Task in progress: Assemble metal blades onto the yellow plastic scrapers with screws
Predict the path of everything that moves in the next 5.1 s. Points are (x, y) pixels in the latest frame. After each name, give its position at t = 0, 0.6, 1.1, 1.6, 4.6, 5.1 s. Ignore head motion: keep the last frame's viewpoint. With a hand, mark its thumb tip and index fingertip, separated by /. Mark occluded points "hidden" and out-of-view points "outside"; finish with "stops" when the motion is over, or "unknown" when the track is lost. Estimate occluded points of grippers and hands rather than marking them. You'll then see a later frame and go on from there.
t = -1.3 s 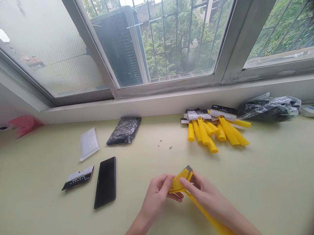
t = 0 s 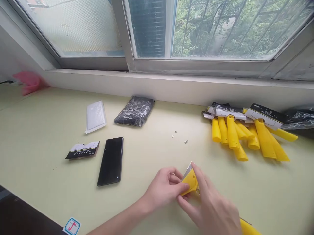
yellow plastic scraper body: (197, 191) (198, 193) (211, 191) (219, 201) hidden (214, 223)
yellow plastic clamp plate: (189, 183) (191, 186) (202, 192) (210, 199) hidden hidden
metal scraper blade: (187, 170) (189, 171) (200, 178) (209, 193) hidden hidden
small screwdriver: hidden (247, 219) (221, 193) (227, 207) hidden hidden
left hand: (191, 185)/(184, 185) (190, 184)/(189, 185) (197, 194)/(202, 193) (192, 202)/(208, 202) unknown
right hand: (190, 188)/(194, 166) (186, 189)/(195, 176) (205, 191)/(216, 195) (207, 199)/(214, 202) unknown

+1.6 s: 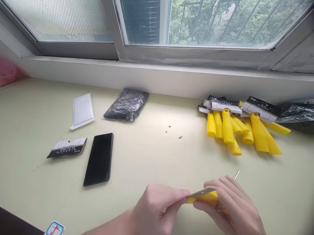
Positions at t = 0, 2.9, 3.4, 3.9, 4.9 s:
yellow plastic scraper body: (212, 200) hidden (206, 225) (204, 202) (194, 209)
yellow plastic clamp plate: (202, 198) hidden hidden (188, 209) (189, 193)
metal scraper blade: (201, 192) hidden hidden (191, 200) (189, 184)
small screwdriver: (220, 206) hidden hidden (214, 209) (207, 197)

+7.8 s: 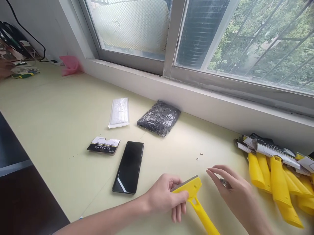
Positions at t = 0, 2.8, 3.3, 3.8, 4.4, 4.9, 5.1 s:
yellow plastic scraper body: (200, 211) outside outside outside outside outside (208, 234)
yellow plastic clamp plate: (189, 188) hidden hidden (201, 230) (193, 210) (191, 202) (191, 201)
metal scraper blade: (185, 183) outside outside (198, 221) (191, 203) (189, 194) (188, 194)
small screwdriver: (226, 184) hidden hidden hidden (239, 192) (228, 181) (241, 225)
small metal screw: (217, 172) (217, 172) (217, 172) (217, 172) (217, 172) (210, 183) (207, 188)
left hand: (194, 195)/(188, 199) outside outside outside (204, 219)/(203, 215) (199, 209)/(200, 208) (199, 207)/(201, 207)

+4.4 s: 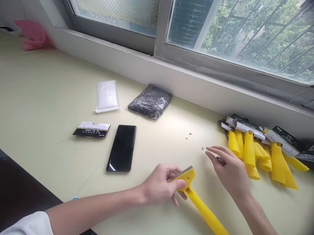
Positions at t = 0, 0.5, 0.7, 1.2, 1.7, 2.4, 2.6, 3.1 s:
yellow plastic scraper body: (199, 202) (197, 194) (195, 194) (193, 194) (191, 191) (191, 191) (189, 191) (193, 197)
yellow plastic clamp plate: (184, 178) (182, 172) (182, 172) (182, 172) (181, 174) (182, 175) (182, 175) (184, 178)
metal scraper blade: (182, 173) (180, 166) (179, 166) (179, 167) (179, 169) (180, 170) (180, 171) (182, 173)
small screwdriver: (221, 161) (212, 154) (221, 183) (207, 186) (204, 187) (205, 194) (204, 195) (205, 188)
small metal screw: (203, 148) (196, 157) (193, 161) (186, 172) (186, 173) (188, 176) (186, 178) hidden
left hand: (193, 183)/(191, 181) (189, 176)/(189, 176) (189, 175)/(190, 175) (187, 176)/(193, 176) (187, 177)/(193, 181) (186, 180)/(196, 182) (187, 179)/(195, 184) (188, 183)/(199, 181)
right hand: (208, 154)/(210, 152) (203, 150)/(205, 149) (202, 172)/(201, 171) (192, 179)/(190, 176) (191, 176)/(190, 179) (194, 180)/(193, 181) (191, 181)/(190, 181) (192, 181)/(192, 176)

